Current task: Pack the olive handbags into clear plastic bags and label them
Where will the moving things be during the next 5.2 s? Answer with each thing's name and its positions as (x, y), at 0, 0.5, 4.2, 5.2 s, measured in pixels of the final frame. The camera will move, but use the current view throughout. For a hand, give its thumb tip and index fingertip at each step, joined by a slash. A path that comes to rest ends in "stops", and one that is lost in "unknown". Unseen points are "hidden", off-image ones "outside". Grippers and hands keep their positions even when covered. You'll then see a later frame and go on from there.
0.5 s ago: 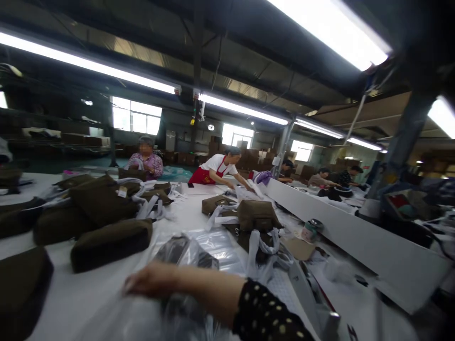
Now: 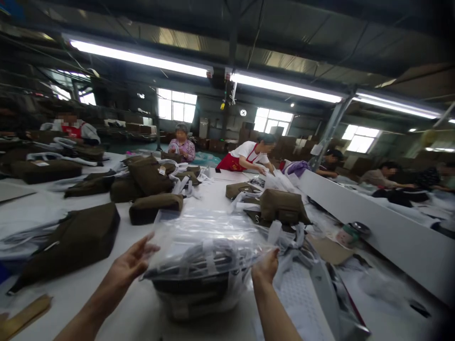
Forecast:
olive handbag in clear plastic bag: (200, 273) (204, 282) (208, 292) (209, 286)
right hand: (278, 247)/(259, 250) (288, 235)/(285, 240) (335, 328)/outside outside

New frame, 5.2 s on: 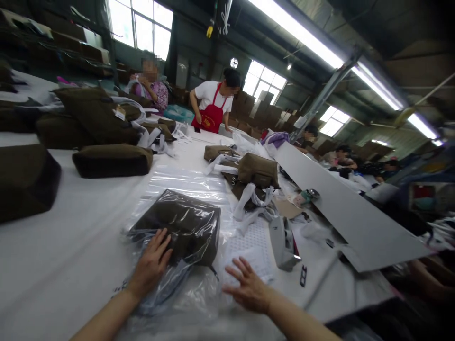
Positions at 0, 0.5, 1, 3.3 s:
olive handbag in clear plastic bag: (178, 237) (179, 244) (181, 252) (180, 265)

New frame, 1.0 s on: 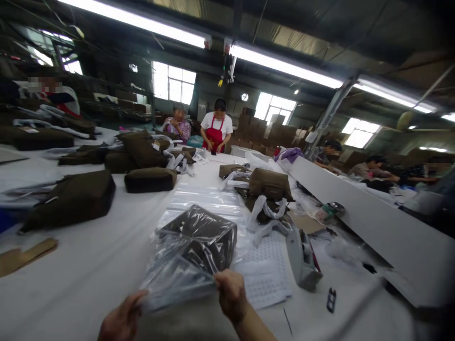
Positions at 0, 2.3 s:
olive handbag in clear plastic bag: (196, 246) (195, 260)
left hand: (142, 303)/(147, 297) (178, 280)/(180, 256)
right hand: (216, 281)/(210, 281) (283, 266)/(292, 276)

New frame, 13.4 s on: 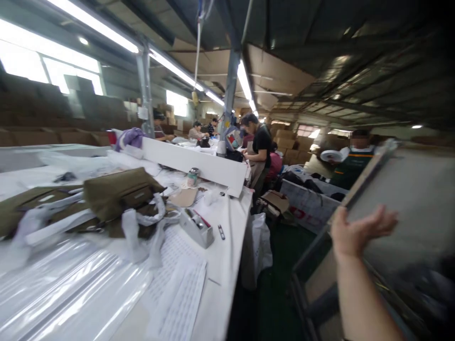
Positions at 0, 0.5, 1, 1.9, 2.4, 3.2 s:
right hand: (325, 220)/(366, 216) (164, 264)/(172, 229) outside unknown

